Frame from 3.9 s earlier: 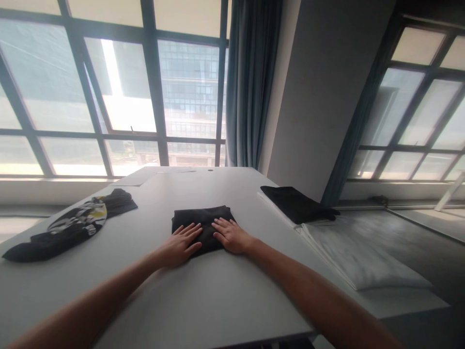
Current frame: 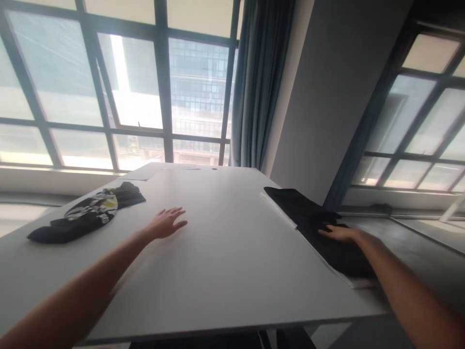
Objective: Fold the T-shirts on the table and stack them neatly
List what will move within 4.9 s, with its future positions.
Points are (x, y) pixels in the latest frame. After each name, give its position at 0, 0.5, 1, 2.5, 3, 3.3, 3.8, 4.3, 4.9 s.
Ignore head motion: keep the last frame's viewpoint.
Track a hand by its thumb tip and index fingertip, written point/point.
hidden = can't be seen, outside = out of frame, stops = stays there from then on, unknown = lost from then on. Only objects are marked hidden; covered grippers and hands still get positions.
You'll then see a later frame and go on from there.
black T-shirt with yellow and white print: (91, 212) (99, 206) (202, 221) (210, 229) (205, 212) (203, 175) (194, 234) (192, 237) (196, 221)
left hand: (187, 223)/(185, 212) (129, 212)/(125, 211) (190, 239)/(198, 234) (158, 243)/(167, 226) unknown

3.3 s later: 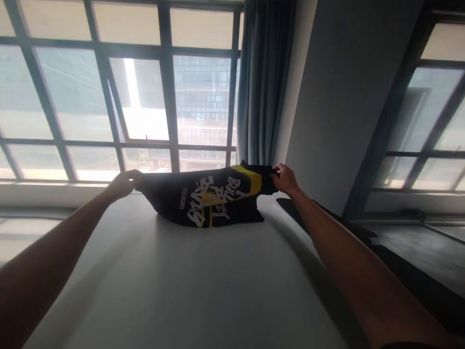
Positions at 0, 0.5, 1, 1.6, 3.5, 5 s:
black T-shirt with yellow and white print: (207, 197) (198, 274) (196, 276) (202, 250) (204, 232) (203, 234)
left hand: (141, 180)/(143, 182) (153, 232)/(151, 233) (156, 254)/(163, 238) (179, 224)/(178, 216) (134, 263)/(133, 257) (132, 248)/(128, 245)
right hand: (270, 175)/(271, 172) (267, 232)/(266, 226) (254, 242)/(257, 238) (238, 215)/(244, 211) (282, 261)/(278, 254) (271, 237)/(272, 233)

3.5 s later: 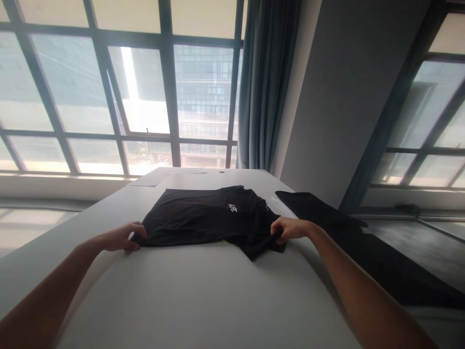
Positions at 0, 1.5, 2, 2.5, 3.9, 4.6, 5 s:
black T-shirt with yellow and white print: (207, 218) (206, 220) (211, 231) (210, 227) (211, 228) (205, 233) (204, 236)
left hand: (144, 245)/(142, 240) (141, 231)/(137, 230) unknown
right hand: (278, 244)/(274, 238) (269, 224)/(270, 221) (268, 229)/(270, 222) (270, 213)/(270, 208) (265, 224)/(266, 215) (242, 199)/(242, 196) (244, 196)/(241, 192)

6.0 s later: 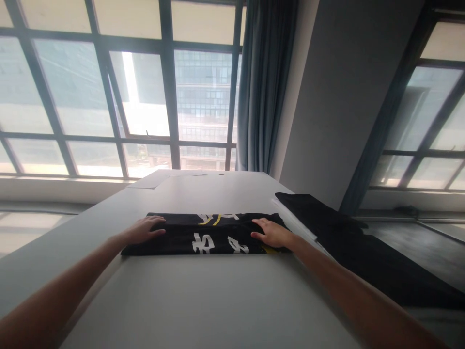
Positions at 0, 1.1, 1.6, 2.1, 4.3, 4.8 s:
black T-shirt with yellow and white print: (209, 234) (214, 223) (214, 223) (215, 226) (211, 227) (205, 223)
left hand: (163, 229)/(164, 221) (150, 231)/(146, 233) (147, 230)/(144, 226) (144, 235)/(145, 232) (167, 234)/(166, 223) (168, 232)/(171, 227)
right hand: (253, 233)/(253, 223) (281, 229)/(283, 226) (285, 218)/(284, 214) (293, 233)/(291, 229) (256, 232)/(265, 226) (242, 205)/(248, 202)

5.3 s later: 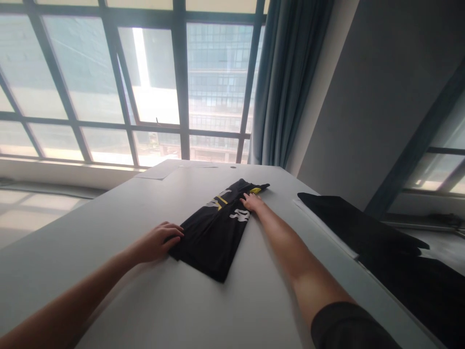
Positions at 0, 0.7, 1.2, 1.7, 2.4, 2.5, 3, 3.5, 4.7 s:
black T-shirt with yellow and white print: (218, 225) (235, 229) (254, 234) (258, 235) (264, 238) (265, 241) (257, 239) (261, 272) (243, 249)
left hand: (181, 238)/(185, 240) (212, 264)/(212, 264) (257, 305)/(253, 282) (261, 303)/(256, 292) (263, 280)/(260, 281) (266, 278)/(262, 278) (243, 259)/(242, 240) (242, 267)/(244, 251) (228, 193)/(228, 190)
right hand: (240, 199)/(244, 195) (247, 241)/(244, 230) (278, 297)/(270, 273) (277, 278)/(271, 278) (287, 292)/(278, 287) (287, 287)/(280, 283) (286, 266)/(275, 244) (275, 256)/(271, 243) (244, 198)/(249, 199)

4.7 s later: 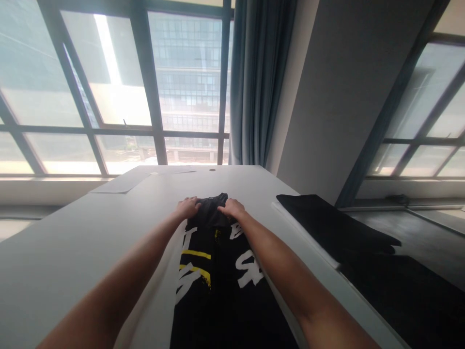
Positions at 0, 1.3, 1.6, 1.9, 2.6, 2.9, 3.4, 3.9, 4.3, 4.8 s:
black T-shirt with yellow and white print: (218, 271) (220, 265) (219, 265) (219, 262) (212, 256) (212, 256) (212, 256) (211, 265) (212, 239) (212, 243)
left hand: (201, 204)/(201, 200) (190, 198)/(187, 200) (188, 198)/(187, 198) (200, 206)/(196, 202) (203, 203)/(199, 195) (211, 223)/(208, 211) (179, 330)/(195, 292) outside (173, 260)/(176, 248) (175, 308)/(177, 273)
right hand: (218, 209)/(224, 208) (218, 204)/(220, 203) (217, 205)/(220, 204) (215, 205)/(220, 197) (207, 205)/(214, 198) (209, 220)/(215, 209) (252, 281)/(235, 266) (257, 323)/(256, 322) (250, 249)/(248, 247) (251, 277)/(248, 268)

